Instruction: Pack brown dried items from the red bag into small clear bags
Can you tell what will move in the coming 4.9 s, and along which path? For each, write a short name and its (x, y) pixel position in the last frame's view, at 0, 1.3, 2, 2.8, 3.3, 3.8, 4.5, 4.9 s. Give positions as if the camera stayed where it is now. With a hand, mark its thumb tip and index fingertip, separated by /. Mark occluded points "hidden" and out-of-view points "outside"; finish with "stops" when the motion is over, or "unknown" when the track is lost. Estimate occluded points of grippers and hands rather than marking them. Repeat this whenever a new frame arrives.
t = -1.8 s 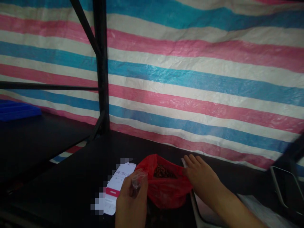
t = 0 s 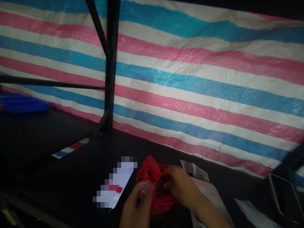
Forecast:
small clear plastic bag: (144, 193) (160, 191) (157, 193) (149, 189) (144, 187) (135, 183) (157, 196) (146, 186)
small clear scoop cup: (163, 184) (171, 180) (164, 181) (166, 181) (162, 180) (160, 180) (163, 182) (163, 171)
left hand: (154, 181)/(156, 184) (158, 189)/(158, 175) (163, 183)/(156, 173) unknown
right hand: (171, 187)/(161, 185) (174, 188)/(167, 174) (168, 184)/(155, 183) (176, 182)/(161, 178) (168, 182)/(156, 175) (163, 183)/(154, 173) (170, 188)/(153, 182) (168, 174)/(154, 173)

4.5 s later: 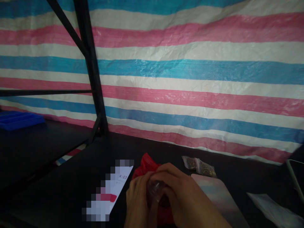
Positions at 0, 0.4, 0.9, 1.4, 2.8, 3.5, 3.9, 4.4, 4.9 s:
small clear plastic bag: (153, 201) (140, 192) (137, 201) (130, 201) (130, 192) (130, 192) (134, 193) (144, 197) (146, 201)
small clear scoop cup: (156, 187) (155, 175) (165, 192) (160, 194) (161, 188) (160, 189) (158, 192) (167, 176) (149, 190)
left hand: (154, 184)/(151, 175) (148, 181)/(142, 174) (142, 195)/(139, 184) (142, 190)/(137, 182) (145, 179)/(136, 177) (144, 179)/(136, 176) (149, 181)/(141, 178) (154, 182)/(149, 180) (158, 187)/(153, 178)
right hand: (165, 193)/(143, 190) (161, 177)/(143, 179) (176, 199)/(159, 194) (171, 201)/(154, 191) (171, 187)/(158, 178) (171, 193)/(152, 178) (164, 197)/(149, 190) (168, 186)/(159, 171) (163, 198)/(137, 186)

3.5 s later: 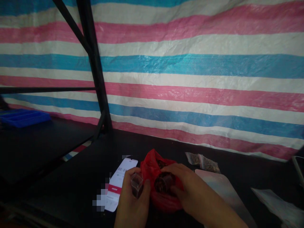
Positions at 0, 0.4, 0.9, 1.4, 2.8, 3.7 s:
small clear plastic bag: (136, 185) (140, 186) (150, 189) (152, 193) (136, 184) (149, 186)
small clear scoop cup: (165, 182) (163, 185) (172, 170) (155, 183) (160, 181) (169, 172)
left hand: (150, 173)/(141, 170) (154, 174)/(146, 172) (160, 176)/(154, 174) (164, 181)/(158, 172) (148, 177)/(144, 173) (154, 183)/(149, 169)
right hand: (176, 186)/(157, 172) (169, 190)/(155, 184) (174, 179)/(165, 166) (169, 190)/(143, 179) (168, 186)/(157, 179) (171, 173)/(164, 169)

